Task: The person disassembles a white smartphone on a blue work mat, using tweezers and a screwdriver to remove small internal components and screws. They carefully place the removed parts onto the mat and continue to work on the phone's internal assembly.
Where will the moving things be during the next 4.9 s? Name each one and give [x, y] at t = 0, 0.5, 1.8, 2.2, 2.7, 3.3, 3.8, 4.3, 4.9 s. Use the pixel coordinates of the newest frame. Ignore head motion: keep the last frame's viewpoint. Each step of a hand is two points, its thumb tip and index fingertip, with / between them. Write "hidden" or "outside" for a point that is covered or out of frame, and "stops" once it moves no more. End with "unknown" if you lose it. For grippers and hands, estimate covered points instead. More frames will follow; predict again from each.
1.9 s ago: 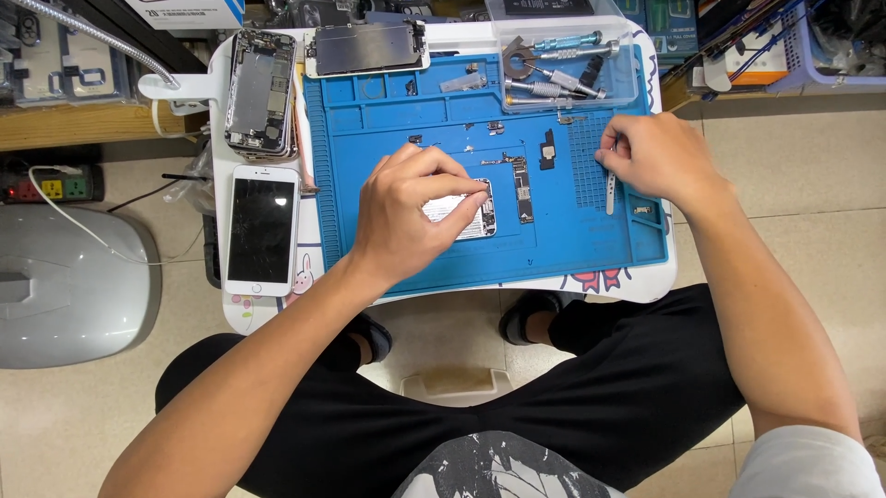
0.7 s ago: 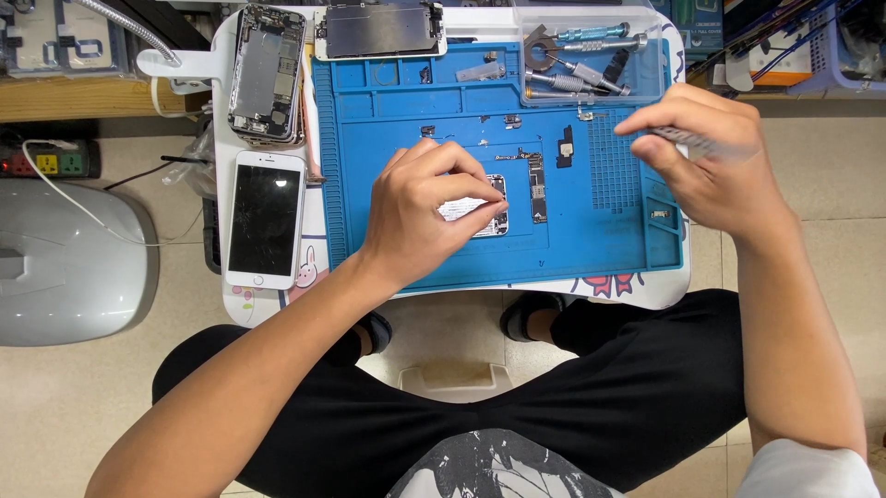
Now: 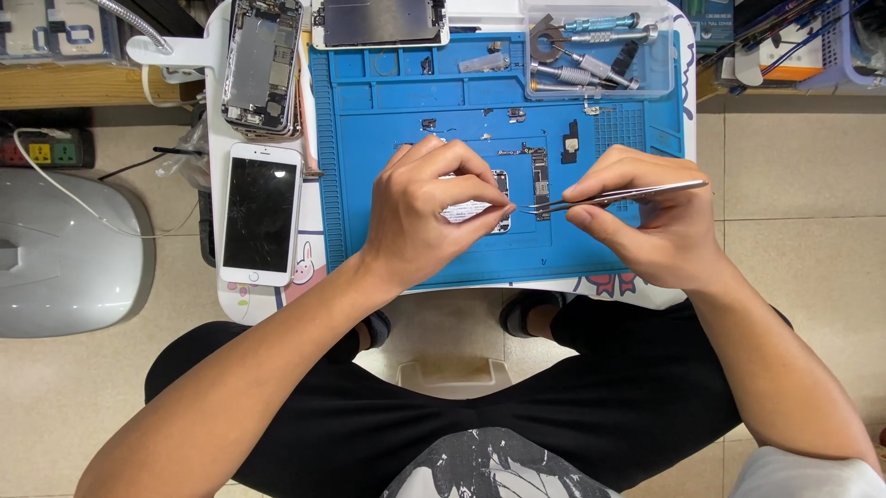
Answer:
curved metal tweezers: [619, 196] [603, 187] [669, 199] [654, 195] [628, 181] [630, 181] [656, 160] [628, 176] [626, 181]
left hand: [518, 200]/[504, 205] [520, 204]/[507, 206] [475, 224]/[483, 184] [471, 224]/[482, 186] [466, 224]/[475, 196] [466, 222]/[474, 196] [471, 224]/[480, 188] stops
right hand: [568, 209]/[568, 195] [560, 201]/[553, 197] [637, 211]/[629, 203] [630, 203]/[620, 194] [608, 186]/[599, 179] [608, 185]/[599, 176] [632, 160]/[627, 153] [642, 175]/[612, 160] [653, 147]/[624, 136]

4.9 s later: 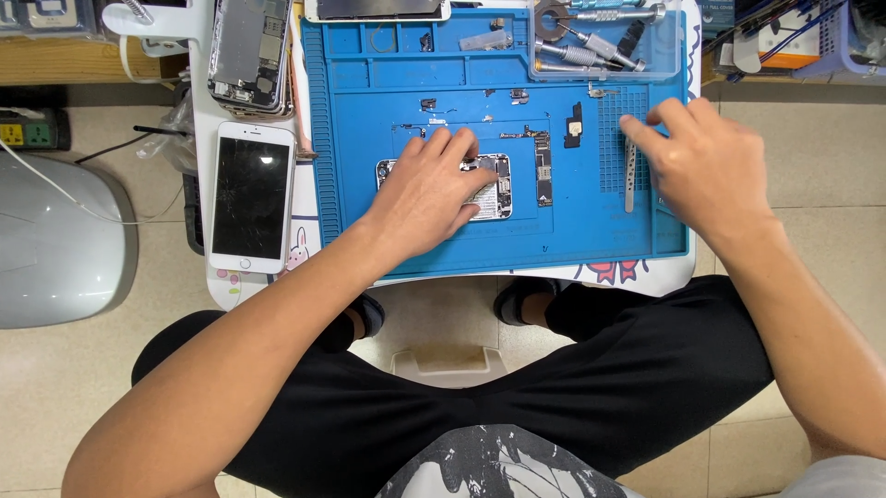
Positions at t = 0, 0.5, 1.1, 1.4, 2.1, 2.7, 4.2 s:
silver precision screwdriver: [599, 46] [599, 41] [631, 22] outside [830, 58] [802, 108] [780, 92]
left hand: [474, 206]/[490, 177] [475, 204]/[490, 178] [473, 206]/[489, 168] [474, 198]/[498, 155] [241, 20]/[275, 48] [78, 44]/[106, 34] [81, 123]/[68, 125]
right hand: [661, 132]/[631, 120] [608, 43]/[615, 31] [644, 31]/[651, 16] outside [822, 67]/[804, 77] [797, 129]/[767, 120] [774, 87]/[779, 83]

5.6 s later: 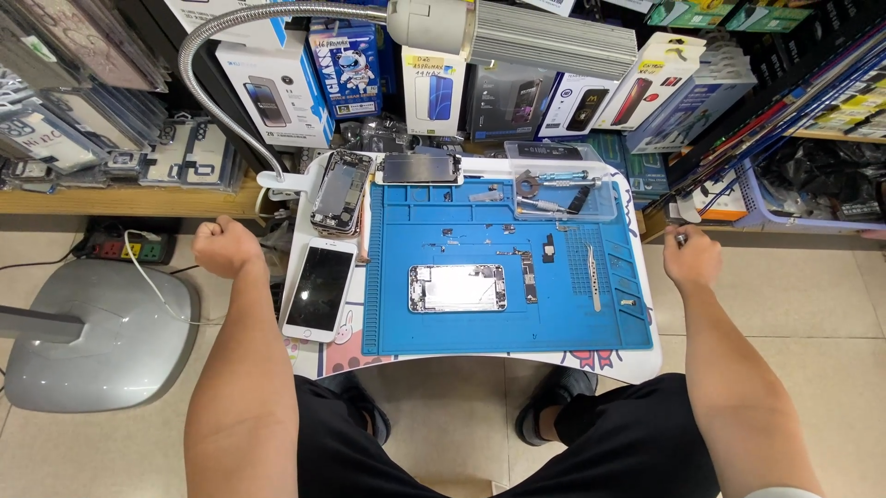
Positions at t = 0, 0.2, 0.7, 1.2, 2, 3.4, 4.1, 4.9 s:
silver precision screwdriver: [681, 239] [681, 239] [678, 236] [680, 236] [695, 242] [720, 274] [721, 262] [735, 265]
left hand: [222, 230]/[224, 244] [206, 235]/[213, 250] [208, 235]/[209, 246] [210, 236]/[208, 240] [202, 213]/[195, 207] [182, 237]/[179, 238] [199, 229]/[205, 256] [201, 252]/[195, 267]
right hand: [669, 227]/[675, 234] [668, 229]/[673, 234] [665, 228]/[669, 232] [669, 229]/[672, 233] [684, 234]/[686, 238] [709, 263]/[709, 276] [717, 245]/[708, 268] [735, 244]/[726, 262]

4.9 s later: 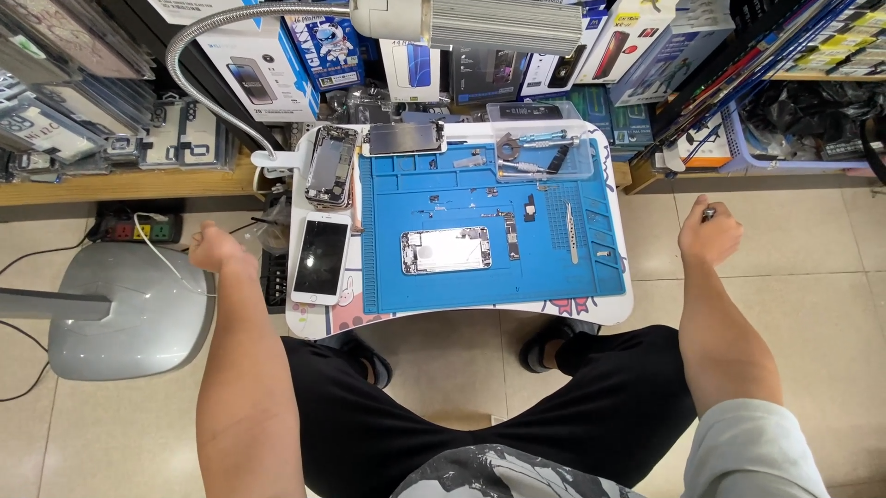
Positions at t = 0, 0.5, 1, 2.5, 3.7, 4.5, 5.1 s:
silver precision screwdriver: [707, 214] [693, 204] [685, 211] [693, 214] [703, 219] [731, 241] [730, 245]
left hand: [211, 233]/[208, 248] [221, 242]/[221, 243] [218, 248]/[219, 245] [212, 261]/[232, 278] [207, 264]/[225, 282] [215, 237]/[215, 242] [209, 253]/[215, 261]
right hand: [707, 195]/[699, 212] [690, 184]/[685, 204] [681, 194]/[680, 215] [693, 197]/[687, 213] [707, 201]/[692, 223] [737, 232]/[718, 232] [735, 237]/[728, 237]

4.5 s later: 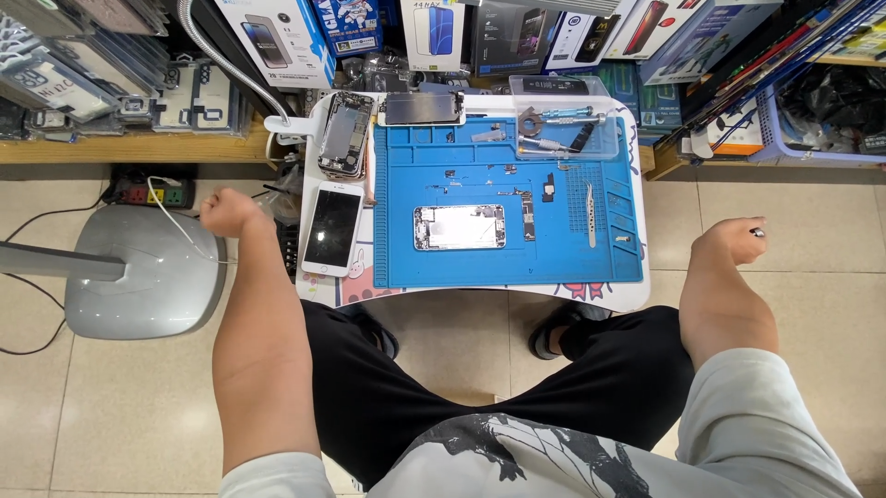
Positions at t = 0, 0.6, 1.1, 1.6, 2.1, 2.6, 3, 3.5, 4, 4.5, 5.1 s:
silver precision screwdriver: [757, 232] [755, 236] [758, 236] [770, 226] [769, 149] [605, 154] [526, 173] [524, 181] stops
left hand: [226, 204]/[226, 208] [220, 219]/[226, 228] [217, 210]/[220, 216] [214, 187]/[220, 198] [208, 116]/[220, 148] [484, 233]/[487, 197] [483, 245]/[485, 206] stops
right hand: [766, 224]/[745, 222] [762, 229]/[754, 229] [764, 228]/[756, 228] [778, 216]/[755, 216] [756, 138]/[754, 132] [601, 126]/[587, 144] [510, 167]/[521, 176] [508, 181]/[517, 182] [506, 175]/[504, 184] stops

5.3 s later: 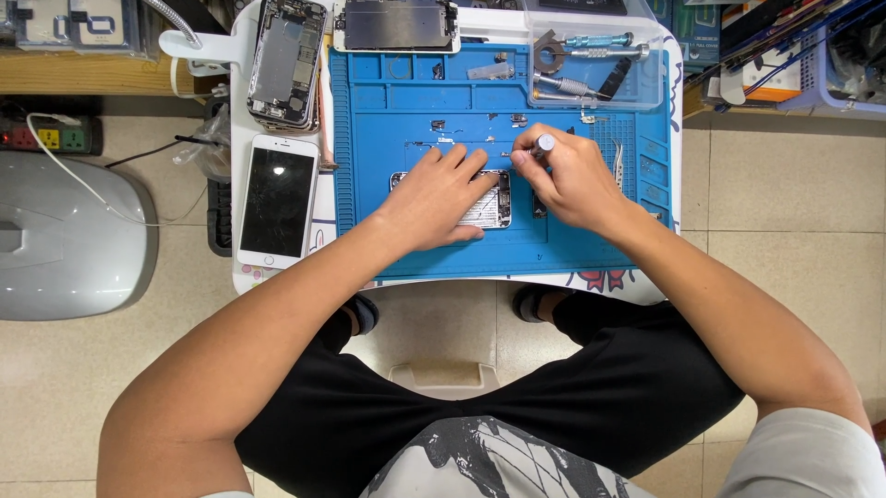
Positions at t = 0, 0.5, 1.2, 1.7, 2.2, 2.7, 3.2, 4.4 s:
right hand: [518, 149]/[516, 157] [516, 158]/[519, 133] [516, 159]/[515, 150] [520, 165]/[517, 156] [515, 152]/[521, 152] stops

